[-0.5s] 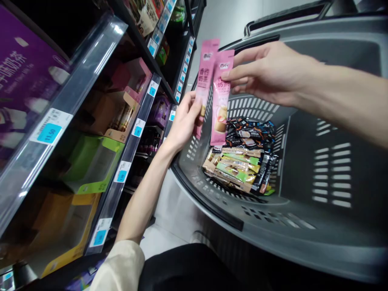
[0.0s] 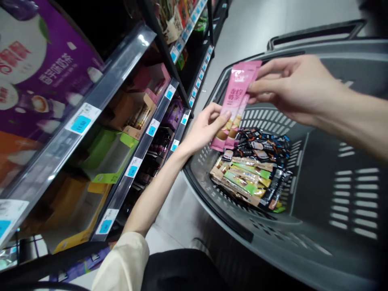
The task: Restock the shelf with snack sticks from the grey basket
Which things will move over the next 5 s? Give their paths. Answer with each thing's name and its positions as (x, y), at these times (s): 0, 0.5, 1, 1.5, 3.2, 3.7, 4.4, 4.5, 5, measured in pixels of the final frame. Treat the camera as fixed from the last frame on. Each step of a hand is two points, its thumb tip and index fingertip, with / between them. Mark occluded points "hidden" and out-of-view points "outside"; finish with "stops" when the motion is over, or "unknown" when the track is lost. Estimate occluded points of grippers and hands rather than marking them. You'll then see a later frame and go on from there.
pink milk tea sachet: (244, 101) (236, 65) (155, 44) hidden hidden hidden hidden hidden hidden
pink milk tea sachet: (231, 105) (218, 81) (149, 44) hidden hidden hidden hidden hidden hidden
bunch of green sachets: (246, 176) (246, 176) (246, 176) (246, 176) (246, 176) (246, 176) (245, 175) (241, 150) (249, 99)
left hand: (235, 108)/(225, 116) (219, 85)/(214, 80) (165, 53)/(157, 54) (168, 83)/(154, 71) (237, 138)/(242, 132) (236, 140)/(241, 133) (235, 145)/(241, 138) (237, 139)/(244, 130) (234, 111)/(234, 105)
right hand: (242, 91)/(250, 83) (237, 83)/(240, 81) (233, 110)/(230, 116) (235, 129)/(233, 132) (256, 166)/(254, 162) (267, 176)/(263, 169) (262, 176)/(257, 171) (256, 151)/(259, 149) (253, 103)/(266, 95)

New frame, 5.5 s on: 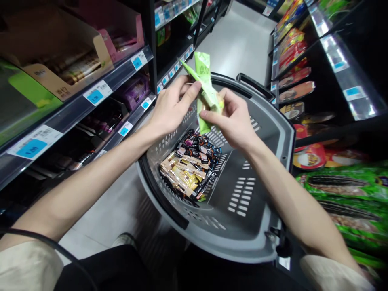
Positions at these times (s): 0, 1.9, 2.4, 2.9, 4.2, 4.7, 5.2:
bunch of green sachets: (205, 87) (173, 77) outside hidden outside outside outside
left hand: (199, 83)/(199, 80) (171, 78)/(156, 123) outside unknown

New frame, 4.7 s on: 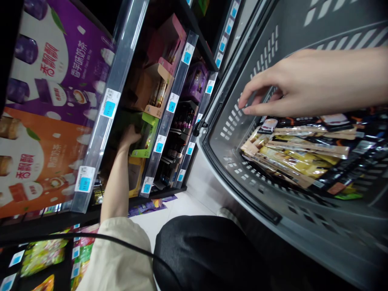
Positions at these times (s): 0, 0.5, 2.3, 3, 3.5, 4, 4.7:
bunch of green sachets: (143, 134) (145, 132) hidden (156, 140) hidden hidden hidden
pair of beige sachets: (306, 147) (306, 147) (306, 147) (306, 147) (288, 139) (287, 121) (281, 54)
left hand: (142, 136)/(142, 130) (152, 134)/(147, 131) unknown
right hand: (248, 117)/(243, 110) (248, 113)/(243, 110) (250, 118)/(246, 116) (290, 149)/(303, 154) (305, 148)/(305, 134) (324, 125)/(327, 127) (279, 70)/(305, 61)

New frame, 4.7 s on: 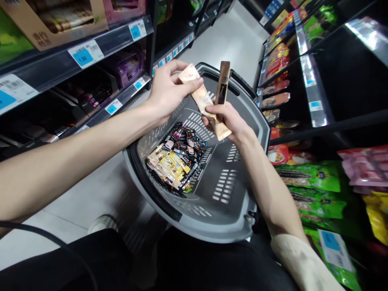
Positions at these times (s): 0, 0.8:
pair of beige sachets: (207, 101) (193, 90)
left hand: (205, 82)/(196, 68) (195, 82)/(196, 77)
right hand: (204, 109)/(206, 113) (209, 99)/(205, 106)

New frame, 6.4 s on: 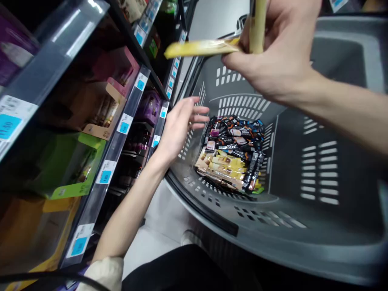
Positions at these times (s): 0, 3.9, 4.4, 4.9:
left hand: (197, 91)/(198, 95) (59, 226)/(71, 221) (145, 146)/(150, 145) (197, 126)/(193, 128)

